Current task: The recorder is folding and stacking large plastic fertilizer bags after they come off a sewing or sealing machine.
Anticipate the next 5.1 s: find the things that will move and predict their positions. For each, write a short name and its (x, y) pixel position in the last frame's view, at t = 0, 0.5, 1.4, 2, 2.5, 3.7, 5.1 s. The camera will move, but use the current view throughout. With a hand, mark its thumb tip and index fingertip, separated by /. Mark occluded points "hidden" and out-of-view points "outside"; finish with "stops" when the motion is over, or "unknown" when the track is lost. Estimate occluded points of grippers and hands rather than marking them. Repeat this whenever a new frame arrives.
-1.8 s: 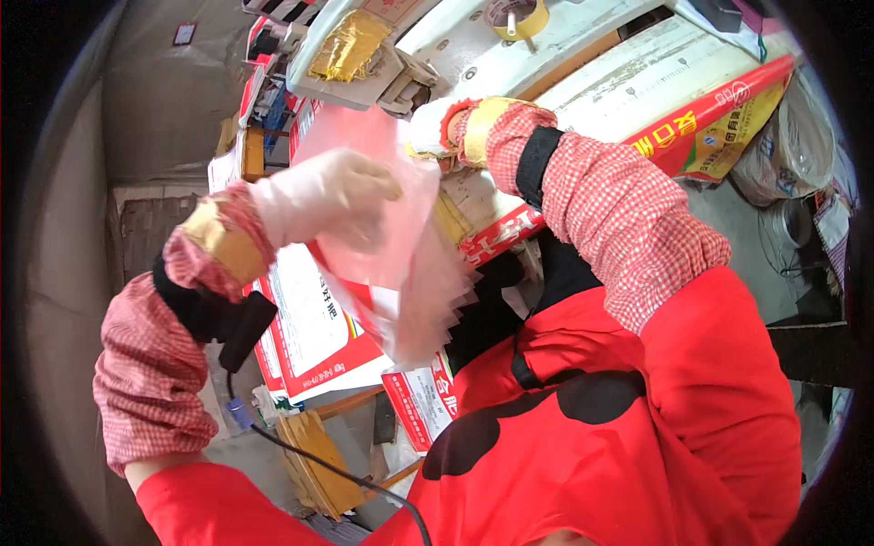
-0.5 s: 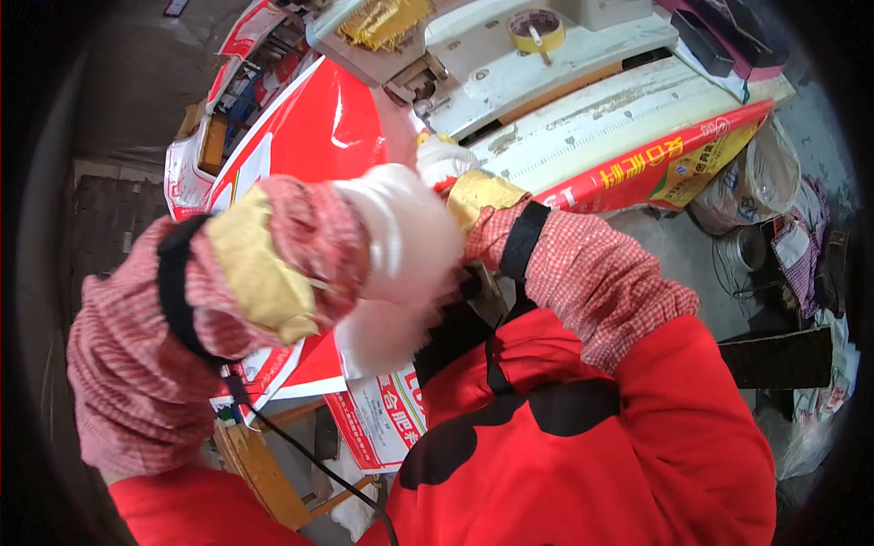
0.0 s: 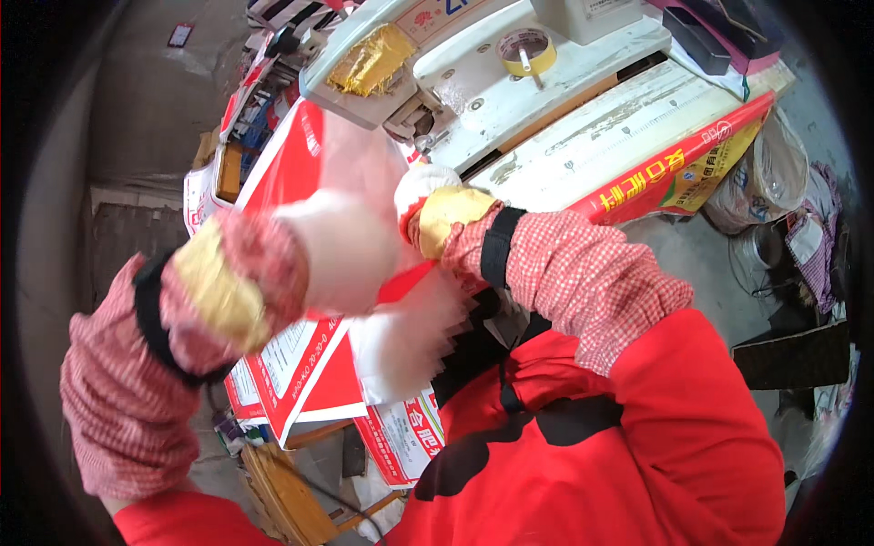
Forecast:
red and white LUXI fertilizer bag with clear liner: (321, 171) (316, 207) (306, 160) (285, 186) (224, 210) (279, 326) (399, 456)
left hand: (361, 306)/(353, 292) (401, 374)/(388, 362) (384, 256)/(369, 239) (427, 202)/(419, 200) (309, 278)/(310, 280) (416, 339)/(417, 326) (493, 504)/(503, 503)
right hand: (434, 175)/(420, 184) (465, 204)/(442, 214) (435, 179)/(418, 192) (417, 176)/(407, 180) (383, 219)/(363, 176) (362, 255)/(352, 243) (449, 358)/(447, 353)

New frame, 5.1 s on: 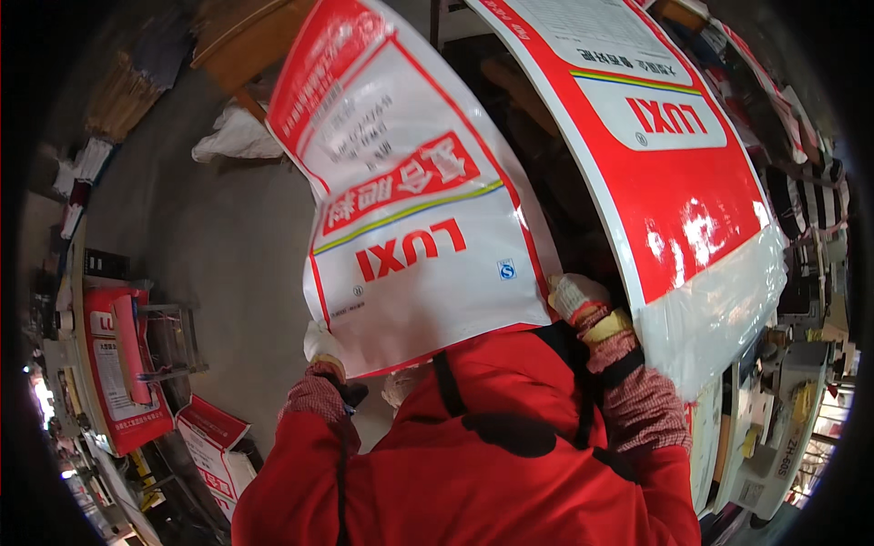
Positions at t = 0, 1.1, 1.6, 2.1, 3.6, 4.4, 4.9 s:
red and white LUXI fertilizer bag with clear liner: (407, 207) (434, 206) (505, 296) stops
red and white LUXI fertilizer bag with clear liner: (662, 150) (662, 150) (662, 150) (671, 142) (636, 135) (598, 172) (635, 139)
left hand: (323, 318)/(324, 328) (375, 314)/(380, 297) (600, 246)/(614, 233) (702, 257)/(692, 254) (672, 225)/(684, 216) (736, 280)/(732, 283) (833, 209)/(832, 203)
right hand: (553, 293)/(553, 285) (558, 287)/(562, 270) (545, 384)/(539, 358) (729, 343)/(726, 331) (689, 207)/(683, 192) (695, 250)/(711, 214) (618, 225)/(612, 207)

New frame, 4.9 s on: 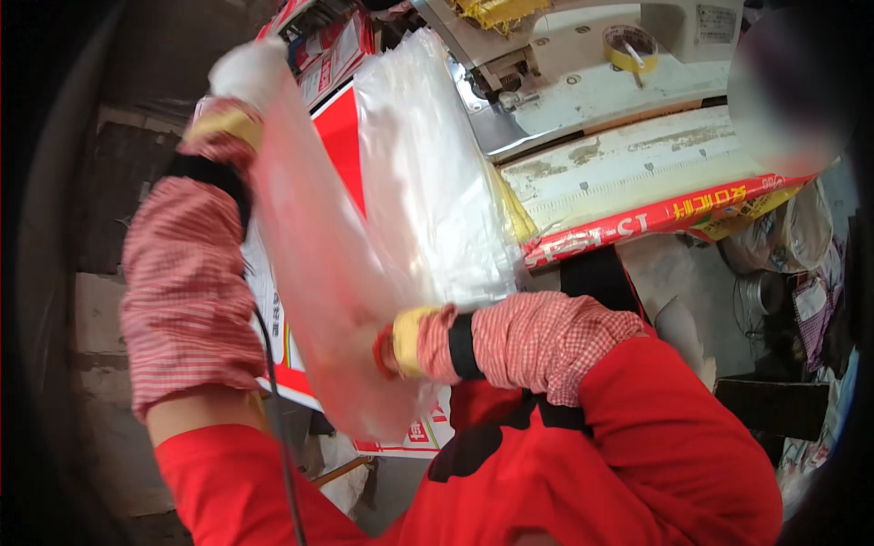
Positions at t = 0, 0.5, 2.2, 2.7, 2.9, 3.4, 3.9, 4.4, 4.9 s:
red and white LUXI fertilizer bag with clear liner: (317, 280) (380, 275) (455, 281) (410, 208) (416, 215) (386, 149) (380, 184) (343, 194) (375, 124)
left hand: (270, 62)/(272, 55) (278, 39)/(278, 34) (465, 111)/(470, 112) (390, 25)/(391, 16) (441, 72)/(443, 67) (471, 280)/(421, 266) (527, 407)/(522, 393) (401, 426)/(402, 407) (431, 299)/(398, 267)
right hand: (352, 348)/(346, 342) (526, 209)/(538, 159) (614, 315)/(603, 282) (497, 147)/(506, 148) (501, 129)/(492, 127) (507, 139)/(496, 133) (528, 201)/(544, 179) (480, 144)/(480, 152) (492, 161)/(498, 172)

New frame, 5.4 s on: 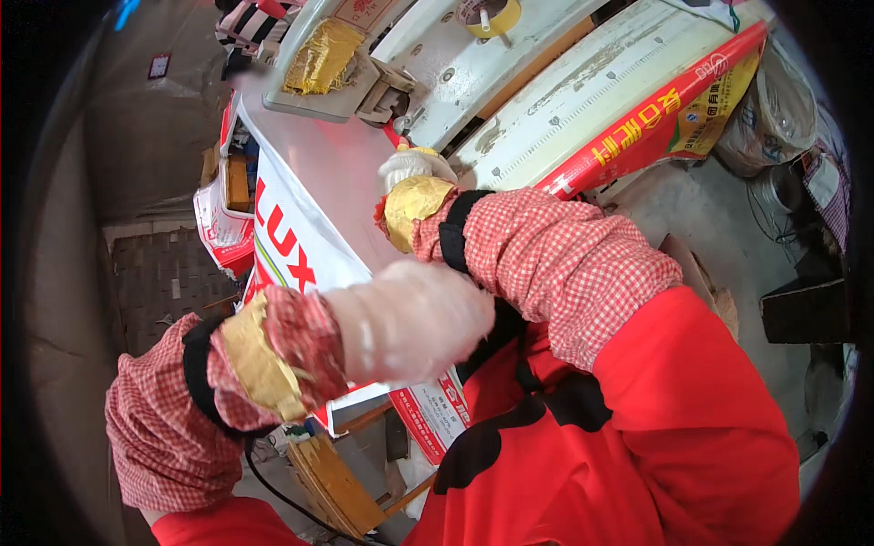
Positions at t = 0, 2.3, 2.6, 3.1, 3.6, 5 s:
red and white LUXI fertilizer bag with clear liner: (311, 218) (329, 317) (301, 383) (346, 349) (417, 423) (454, 413)
left hand: (454, 340)/(453, 329) (332, 424)/(334, 415) (337, 448)/(339, 443) (393, 451)/(392, 438) (522, 468)/(526, 463) (391, 412)/(373, 409)
right hand: (382, 199)/(402, 203) (362, 226)/(343, 195) (188, 247)/(182, 235) (368, 186)/(387, 209) (444, 355)/(442, 334) (502, 354)/(502, 345)

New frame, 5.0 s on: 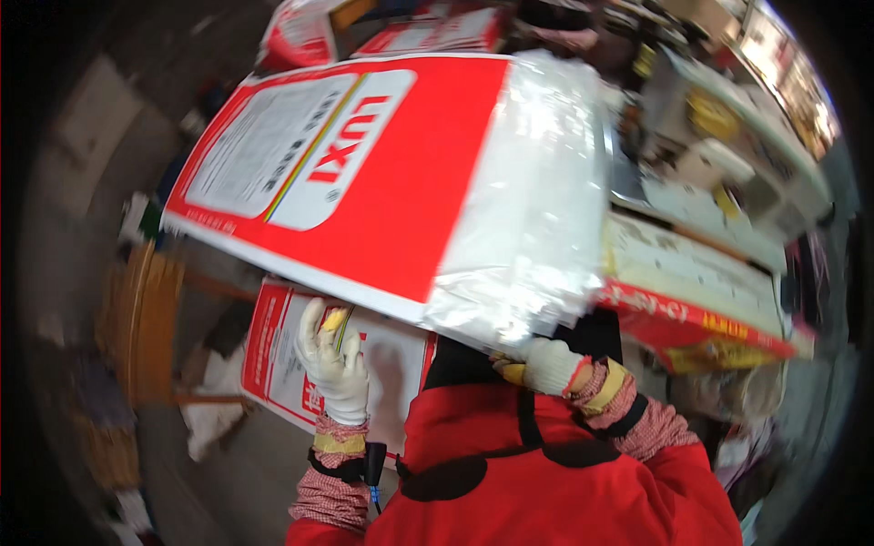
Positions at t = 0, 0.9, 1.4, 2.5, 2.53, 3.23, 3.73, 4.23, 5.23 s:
red and white LUXI fertilizer bag with clear liner: (362, 164) (390, 167) (377, 152) (416, 168) (408, 174) (400, 199) (387, 232) (380, 180) (418, 224)
left hand: (355, 334)/(344, 315) (463, 253)/(462, 242) (442, 218)/(434, 219) (447, 217)/(450, 210) (435, 154)/(431, 141) (457, 353)/(481, 345) (551, 93)/(550, 88) outside outside
right hand: (508, 373)/(504, 365) (492, 191)/(480, 220) (456, 215)/(457, 214) (522, 150)/(533, 141) (524, 164)/(541, 145) (514, 119)/(489, 114) (491, 155)/(470, 170) (399, 224)/(394, 211) (545, 252)/(547, 250)

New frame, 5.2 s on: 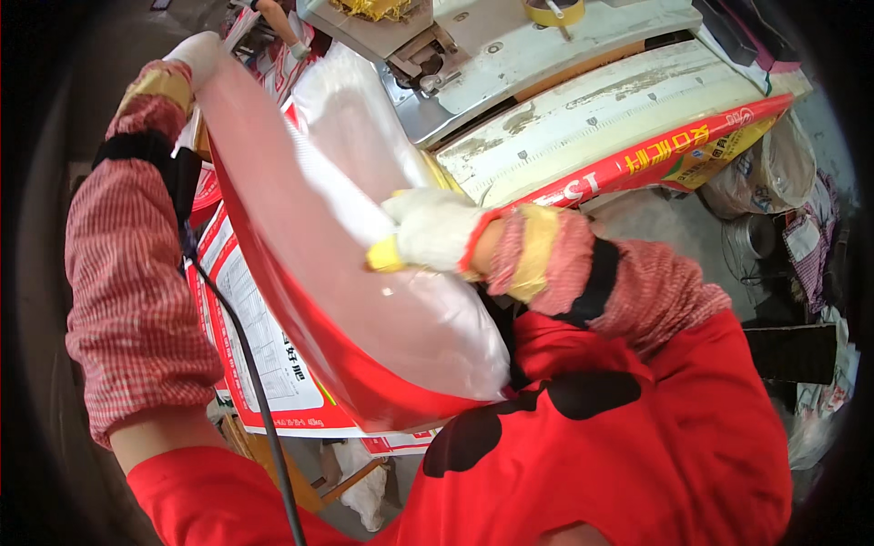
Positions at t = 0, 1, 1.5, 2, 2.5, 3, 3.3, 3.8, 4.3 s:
red and white LUXI fertilizer bag with clear liner: (335, 287) (422, 254) (416, 244) (390, 214) (342, 145) (320, 140) (302, 144) (321, 197) (343, 220)
left hand: (234, 48)/(234, 38) (397, 75)/(396, 72) (394, 69)/(393, 61) (382, 94)/(384, 86) (423, 299)/(344, 268) (447, 251)/(396, 261) (435, 291)/(389, 280) (476, 401)/(471, 393) (472, 410)/(477, 405)
right hand: (378, 268)/(394, 252) (557, 265)/(556, 256) (538, 238)/(525, 205) (437, 125)/(435, 118) (445, 124)/(448, 126) (435, 137)/(442, 145) (432, 130)/(439, 136) (440, 227)/(438, 221) (449, 151)/(457, 142)

